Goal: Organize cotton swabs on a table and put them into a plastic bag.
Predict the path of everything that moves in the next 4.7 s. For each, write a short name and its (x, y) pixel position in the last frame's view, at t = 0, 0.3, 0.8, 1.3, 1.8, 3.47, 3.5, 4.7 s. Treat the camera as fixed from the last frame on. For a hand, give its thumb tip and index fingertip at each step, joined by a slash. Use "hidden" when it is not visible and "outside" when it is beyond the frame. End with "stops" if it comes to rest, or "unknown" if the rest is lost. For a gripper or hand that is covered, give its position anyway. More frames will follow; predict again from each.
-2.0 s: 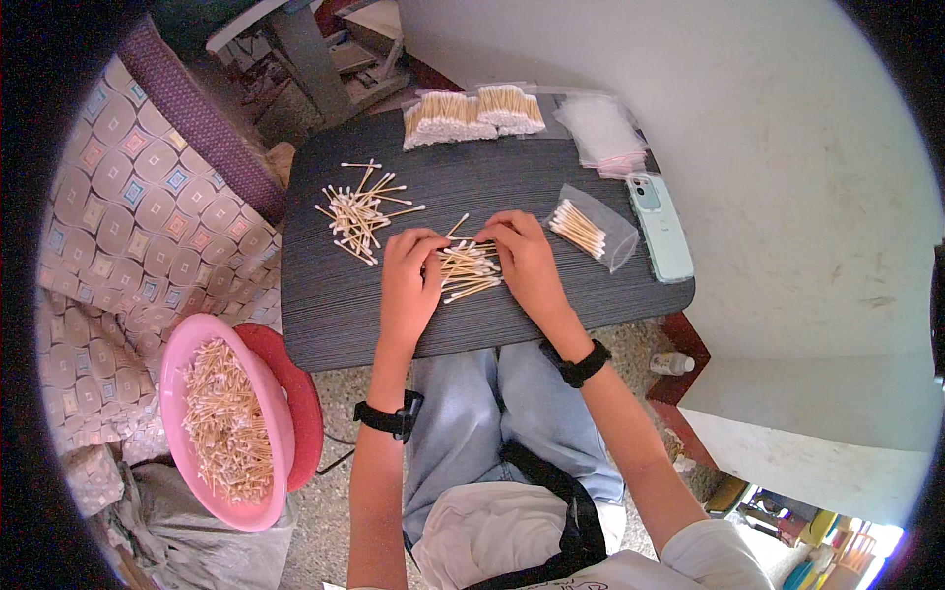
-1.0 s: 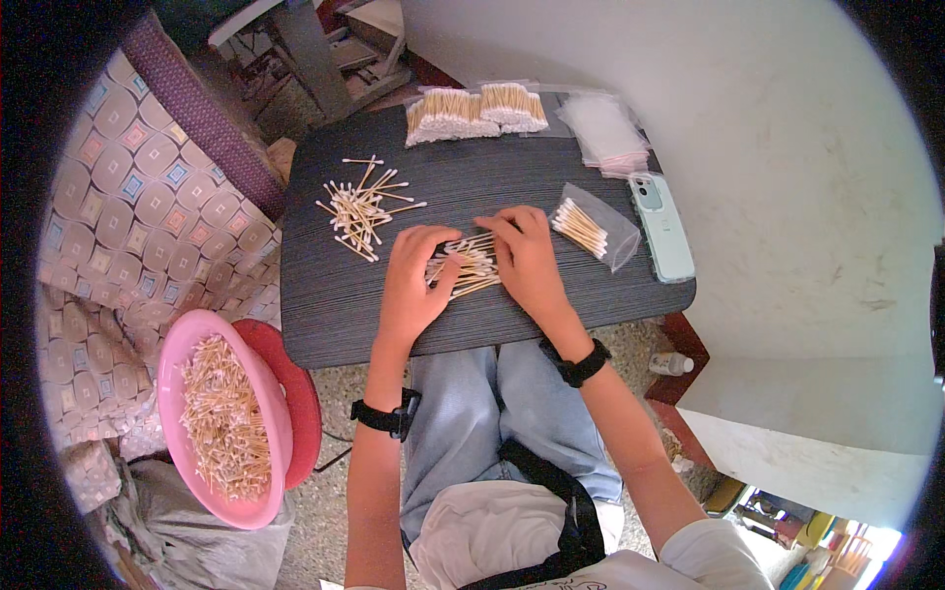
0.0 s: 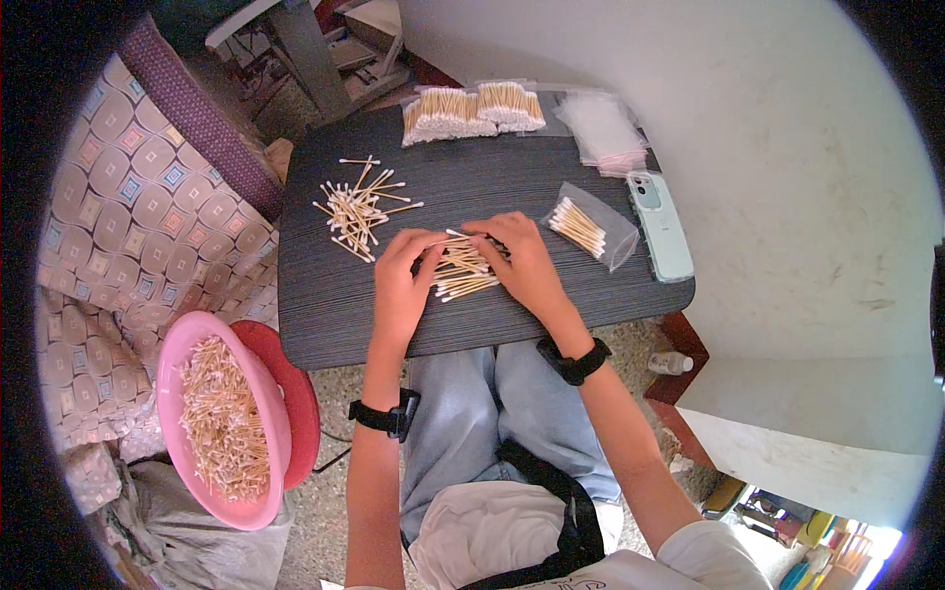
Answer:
left hand: (440, 248)/(442, 234) (439, 243)/(438, 229) (443, 265)/(448, 249) (453, 262)/(447, 252) (455, 261)/(446, 252) (435, 245)/(435, 235) stops
right hand: (475, 243)/(469, 232) (483, 237)/(476, 225) (466, 266)/(467, 247) (468, 263)/(473, 250) (468, 262)/(475, 251) (496, 220)/(499, 217) (496, 220)/(500, 215) (468, 270)/(477, 254)

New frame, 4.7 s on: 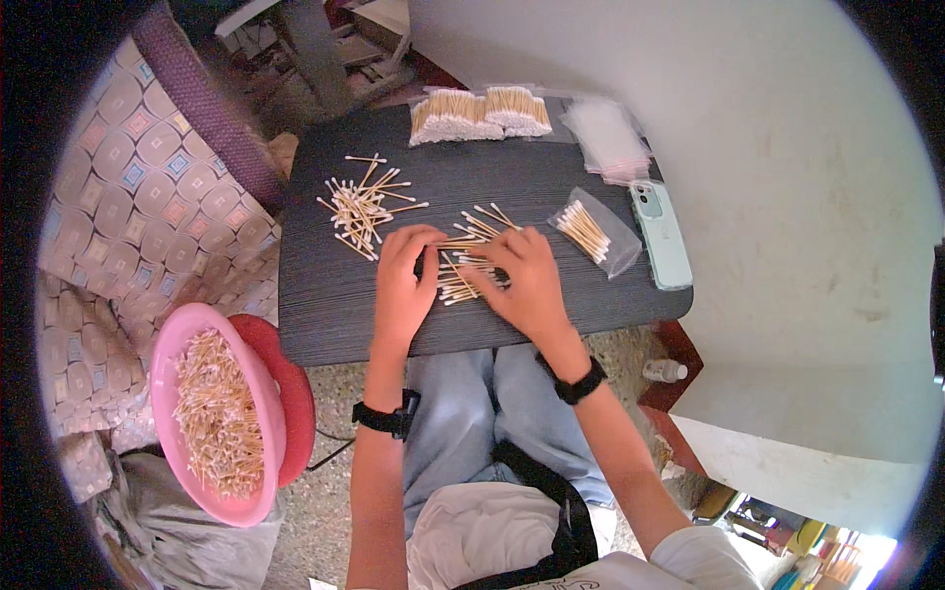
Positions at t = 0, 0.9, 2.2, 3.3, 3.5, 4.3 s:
bunch of cotton swabs: (462, 267) (480, 270) (475, 275) (472, 277) (485, 275) (482, 278)
left hand: (433, 248)/(440, 237) (461, 297)/(461, 267) (480, 341)/(458, 292) (467, 317)/(448, 265) (474, 310)/(457, 261) (481, 313)/(457, 266)
right hand: (471, 271)/(480, 256) (498, 313)/(496, 282) (494, 332)/(485, 296) (498, 313)/(495, 272) (520, 281)/(517, 254) (533, 280)/(535, 272)

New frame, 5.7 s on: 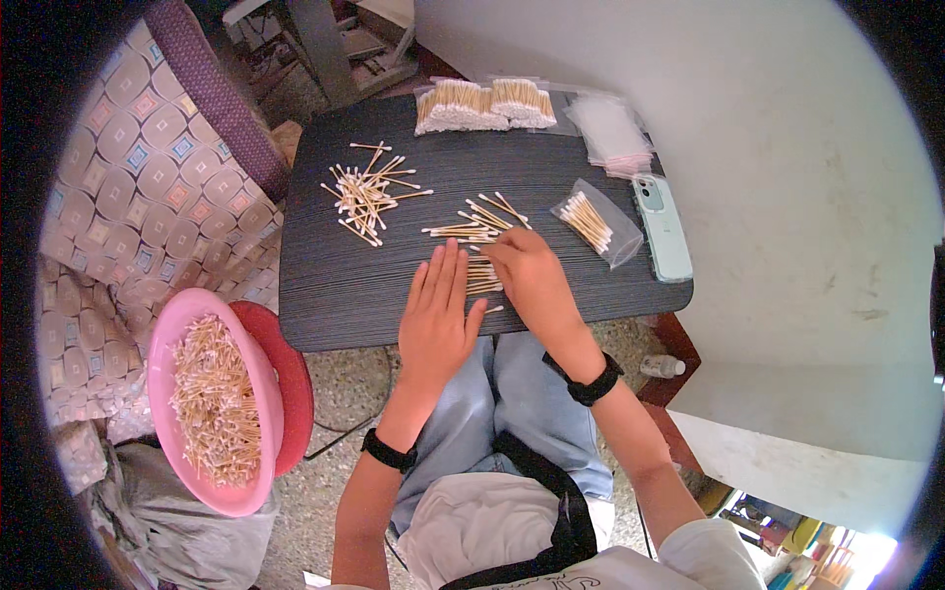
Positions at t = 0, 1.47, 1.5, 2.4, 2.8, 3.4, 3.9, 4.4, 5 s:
left hand: (480, 299)/(460, 250) (484, 296)/(462, 250) (484, 295)/(462, 250) (472, 265)/(446, 227) (480, 266)/(451, 224) stops
right hand: (499, 261)/(493, 248) (511, 272)/(494, 244) (510, 273)/(493, 244) (511, 226)/(501, 192) (507, 222)/(465, 185) (487, 237)/(467, 200) (495, 203)/(489, 197) (486, 196)/(492, 192) (477, 210)/(457, 199)

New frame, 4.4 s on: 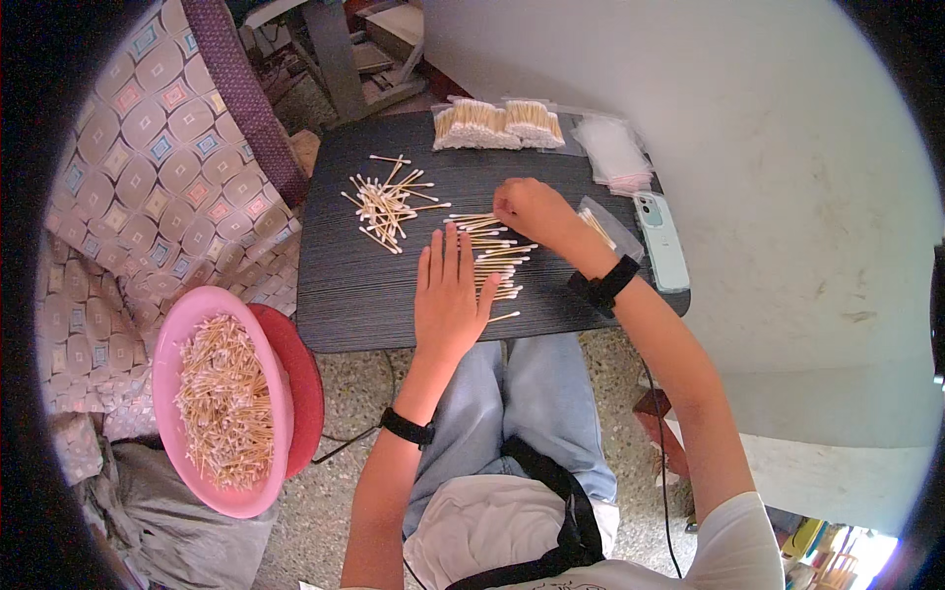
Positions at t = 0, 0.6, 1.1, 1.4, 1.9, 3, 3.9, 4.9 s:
left hand: (492, 274)/(461, 234) (493, 273)/(461, 235) (488, 277)/(467, 237) (468, 250)/(440, 216) (470, 228)/(453, 202) (454, 244)/(453, 232) (455, 257)/(461, 230) (484, 318)/(475, 273)
right hand: (497, 210)/(503, 207) (490, 224)/(471, 212) (502, 278)/(492, 238) (505, 268)/(520, 220) (483, 235)/(504, 198) (488, 271)/(495, 227) (487, 269)/(496, 226) (501, 302)/(506, 257)

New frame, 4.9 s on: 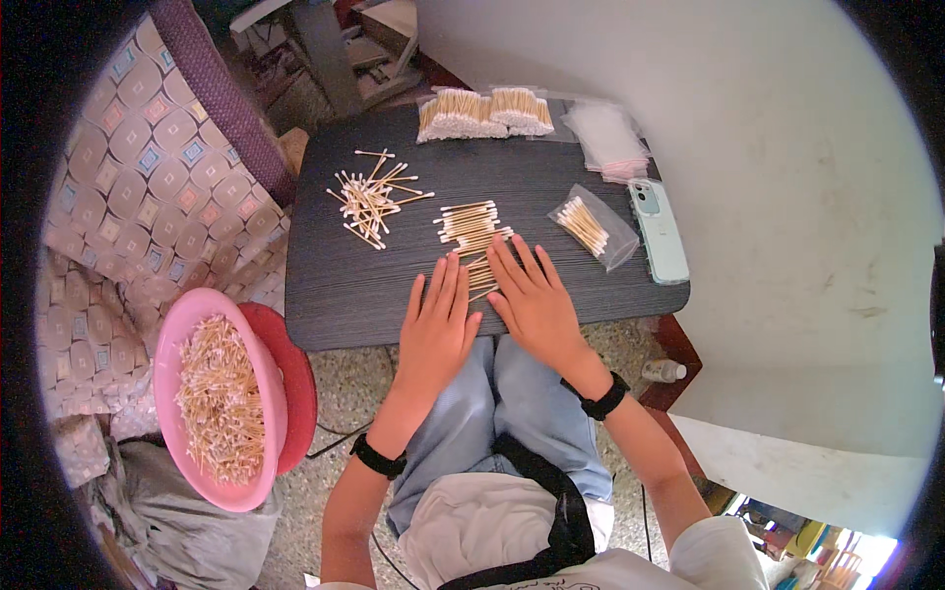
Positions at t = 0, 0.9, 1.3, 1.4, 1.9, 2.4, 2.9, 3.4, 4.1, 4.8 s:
bunch of cotton swabs: (478, 265) (474, 271) (475, 272) (476, 272) (478, 280) (480, 280) (486, 282) (488, 289) (493, 282) (480, 262)
left hand: (473, 313)/(462, 267) (448, 281)/(453, 265) (443, 299)/(458, 269) (443, 300)/(457, 269) (439, 306)/(461, 275) (458, 309)/(464, 275) (469, 311)/(467, 279) (479, 332)/(469, 286) (496, 342)/(478, 288) (469, 238)/(435, 207)

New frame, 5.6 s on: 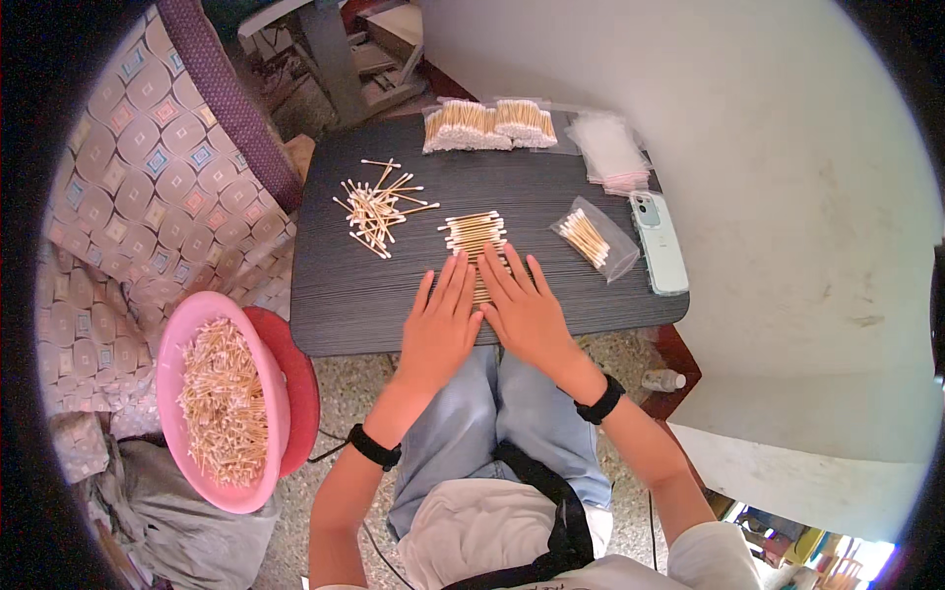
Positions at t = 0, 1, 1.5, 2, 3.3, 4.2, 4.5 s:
bunch of cotton swabs: (480, 280) (480, 285) (483, 329) hidden (620, 287) (612, 299) (609, 305)
clear plastic bag partly filled with swabs: (595, 239) (595, 239) (595, 239) (595, 239) (594, 236) (591, 264) (587, 268)
left hand: (475, 310)/(470, 267) (470, 297)/(468, 284) (480, 339)/(474, 313) (507, 342)/(527, 335) (606, 283)/(599, 274) (587, 298)/(583, 300) (593, 306)/(585, 304)
right hand: (486, 305)/(484, 258) (492, 299)/(491, 285) (498, 339)/(497, 328) (504, 385)/(502, 374) (627, 290)/(621, 314) (622, 310)/(618, 333) (617, 316)/(615, 338)

